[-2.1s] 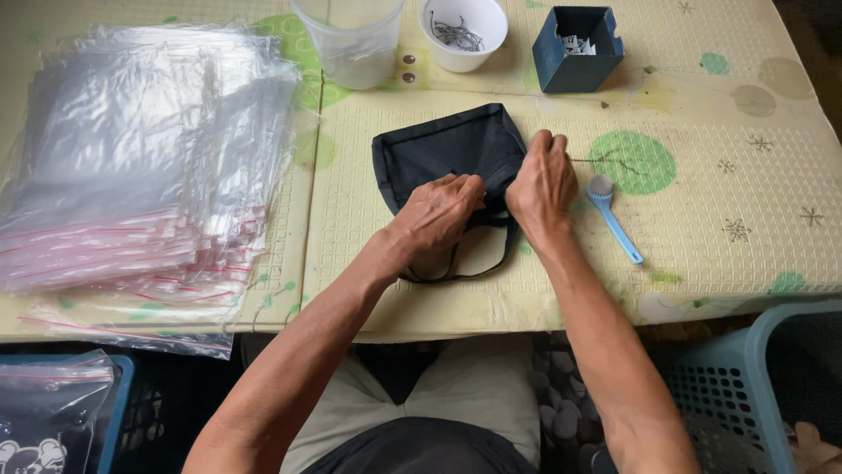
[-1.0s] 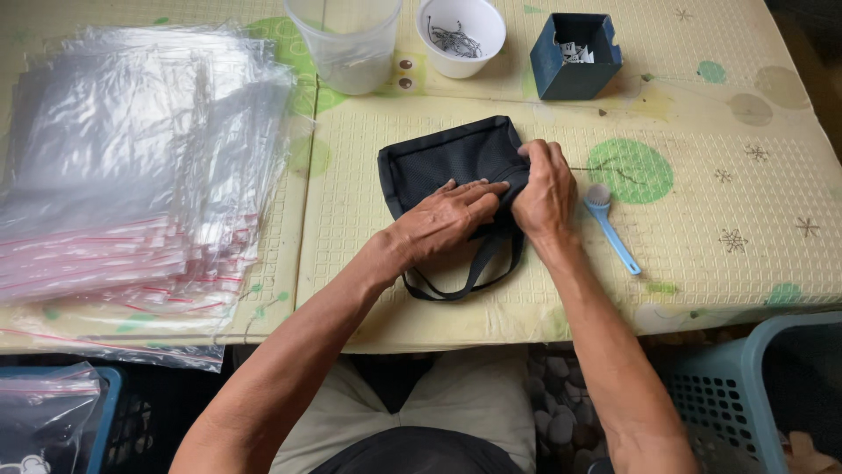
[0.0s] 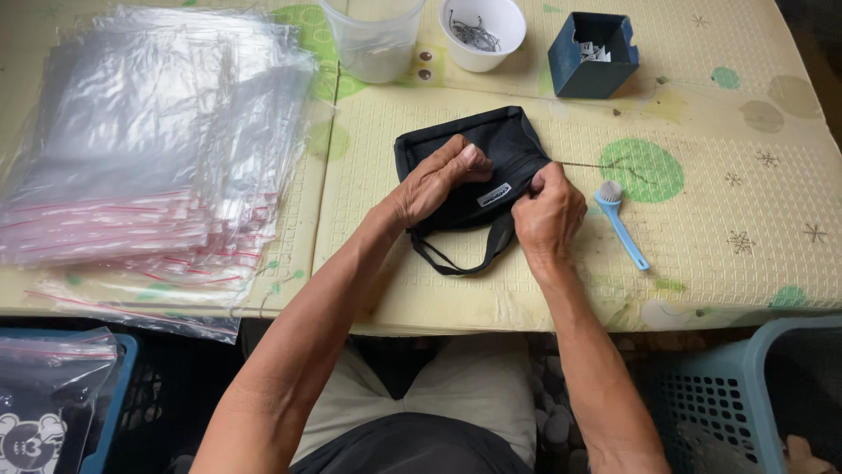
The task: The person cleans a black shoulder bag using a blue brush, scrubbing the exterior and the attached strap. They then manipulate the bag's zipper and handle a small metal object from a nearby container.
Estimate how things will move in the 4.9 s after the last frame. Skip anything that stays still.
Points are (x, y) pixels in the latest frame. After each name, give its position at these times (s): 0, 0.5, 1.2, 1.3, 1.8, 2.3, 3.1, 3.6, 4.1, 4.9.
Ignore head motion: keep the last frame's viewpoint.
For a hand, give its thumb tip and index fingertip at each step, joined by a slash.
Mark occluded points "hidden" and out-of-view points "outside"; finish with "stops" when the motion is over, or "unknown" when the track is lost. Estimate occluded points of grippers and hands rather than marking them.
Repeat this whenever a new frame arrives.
left hand: (473, 147)/(485, 165) (450, 132)/(471, 153) (467, 142)/(478, 167) (473, 150)/(478, 172) (494, 189)/(487, 186) (496, 212)/(496, 204) (498, 197)/(494, 190) (496, 198)/(496, 194) (502, 196)/(496, 196) (501, 206)/(496, 203)
right hand: (534, 188)/(538, 189) (442, 231)/(449, 222) (438, 233)/(442, 228) (439, 236)/(441, 232) (499, 219)/(530, 214) (531, 202)/(534, 195) (509, 163)/(539, 128) (530, 162)/(555, 142) (514, 201)/(555, 189) (543, 191)/(550, 186)

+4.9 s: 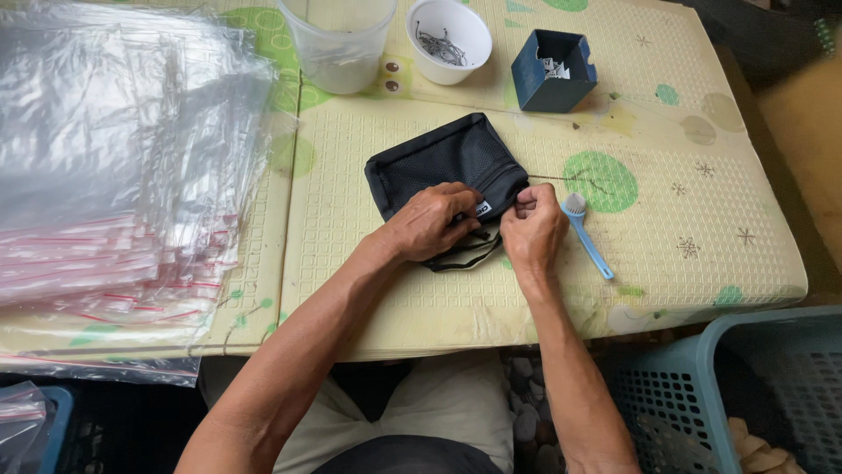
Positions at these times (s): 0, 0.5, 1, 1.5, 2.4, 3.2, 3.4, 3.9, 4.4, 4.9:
black shoulder bag with strap: (446, 178) (444, 176) (445, 174) (445, 175) (447, 178) (447, 180) (447, 177) (438, 181) (438, 181) (447, 197)
left hand: (478, 224)/(473, 221) (473, 228)/(470, 216) (454, 251)/(470, 222) (473, 247)/(468, 224) (461, 237)/(457, 231) (459, 246)/(456, 237) (461, 240)/(460, 233) (486, 216)/(464, 107) (481, 221)/(477, 132) (483, 244)/(487, 179)
right hand: (515, 206)/(522, 201) (513, 187)/(527, 173) (525, 195)/(541, 177) (471, 240)/(487, 226) (516, 215)/(517, 207) (520, 204)/(531, 158) (513, 197)/(505, 142) (507, 172)/(500, 152) (510, 180)/(510, 170) (525, 197)/(522, 189)

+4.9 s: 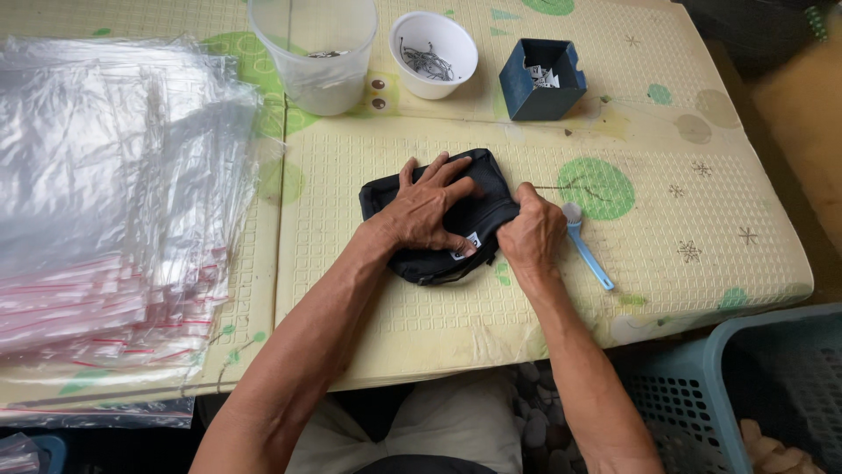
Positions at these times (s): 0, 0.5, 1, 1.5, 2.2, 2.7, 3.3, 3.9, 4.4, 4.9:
left hand: (477, 264)/(478, 196) (480, 268)/(486, 196) (484, 252)/(498, 217) (491, 271)/(509, 210) (487, 268)/(511, 218) (481, 266)/(507, 217) (484, 265)/(507, 219) (487, 273)/(509, 218) (479, 260)/(509, 218) (467, 283)/(482, 253)
right hand: (518, 212)/(514, 204) (512, 231)/(521, 215) (517, 235)/(533, 218) (520, 233)/(535, 233) (500, 263)/(513, 254) (500, 261)/(509, 258) (504, 246)/(503, 248) (514, 237)/(520, 240) (540, 230)/(545, 234) (508, 258)/(517, 270)

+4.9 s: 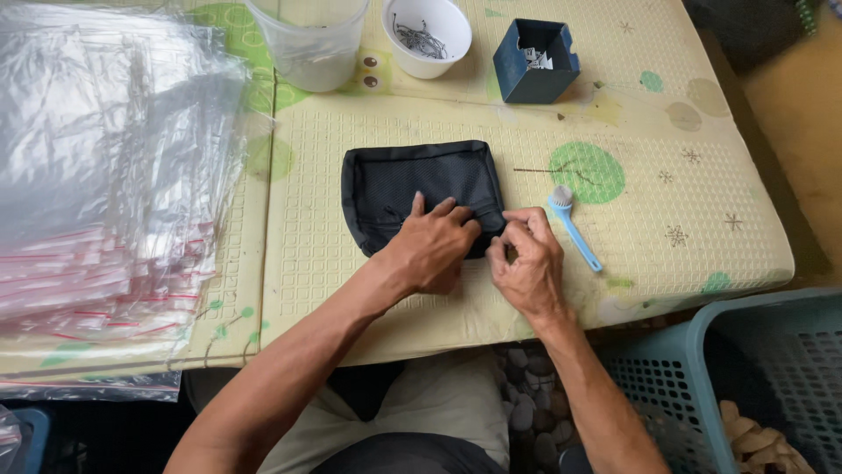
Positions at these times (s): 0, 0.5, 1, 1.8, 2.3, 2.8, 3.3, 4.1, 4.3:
black shoulder bag with strap: (422, 195) (416, 202) (421, 204) (418, 203) (416, 204) (415, 204) (416, 205) (414, 205) (404, 199)
left hand: (457, 263)/(472, 233) (450, 260)/(454, 250) (465, 255)/(455, 252) (459, 252)/(457, 249) (457, 252)/(456, 253) (455, 253)/(457, 253) (460, 256)/(456, 254) (466, 257)/(461, 250) (460, 248)/(452, 245)
right hand: (499, 237)/(507, 249) (488, 249)/(495, 264) (496, 259)/(503, 274) (477, 254)/(486, 253) (483, 259)/(496, 246) (485, 257)/(492, 251) (473, 255)/(481, 252) (483, 250)/(487, 259) (473, 247)/(478, 250)

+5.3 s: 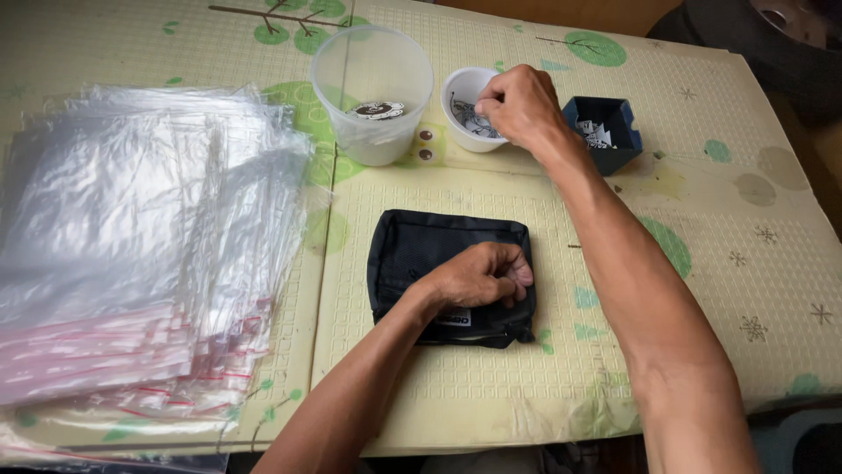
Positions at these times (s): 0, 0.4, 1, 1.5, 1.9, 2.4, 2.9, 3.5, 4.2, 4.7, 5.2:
thin gray tag string: hidden hidden (486, 79) (511, 88) (479, 185) (481, 208) (477, 213) (473, 211) (475, 215) (471, 214) (467, 216)
left hand: (509, 290)/(525, 285) (513, 289)/(529, 291) (512, 289)/(528, 290) (510, 232)/(518, 221) (477, 200)/(460, 192) (481, 212)/(468, 204) (473, 201)/(455, 199) (468, 199)/(449, 196) (463, 200)/(449, 195) stops
right hand: (477, 108)/(478, 107) (462, 116)/(457, 115) (484, 83)/(484, 82) (508, 86)/(508, 84) (472, 184)/(472, 182) (494, 191)/(488, 177) (482, 209)/(481, 207) (480, 214)/(479, 213) (483, 209)/(474, 212) (478, 215)/(476, 214) (474, 219)/(473, 216)

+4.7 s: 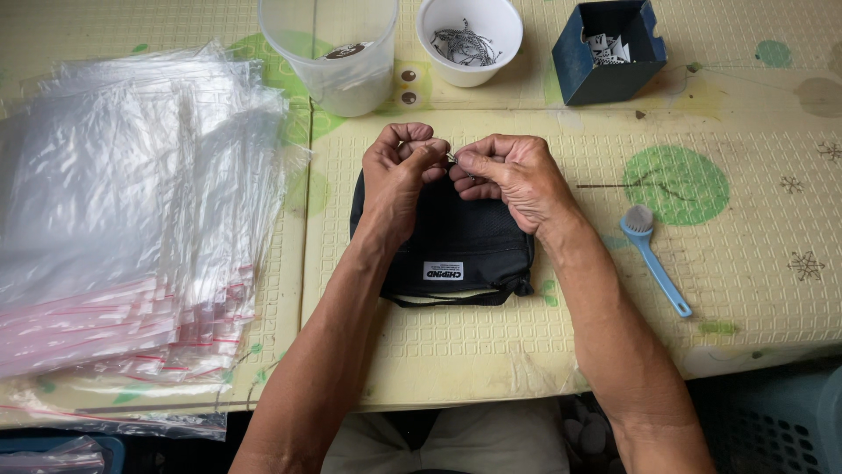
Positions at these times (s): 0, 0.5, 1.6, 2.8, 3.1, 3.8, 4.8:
thin gray tag string: (451, 157) (447, 159) (465, 162) (454, 156) (454, 152) (524, 260) (500, 287)
left hand: (441, 143)/(428, 136) (438, 144)/(428, 134) (455, 151)/(433, 132) (452, 147)/(431, 135) (451, 147)/(430, 140) (486, 299)/(492, 276) (493, 278)/(497, 276)
right hand: (459, 156)/(460, 157) (454, 161)/(456, 159) (460, 144)/(459, 134) (453, 165)/(455, 145) (457, 152)/(456, 149) (516, 253)/(515, 254) (503, 296)/(506, 297)

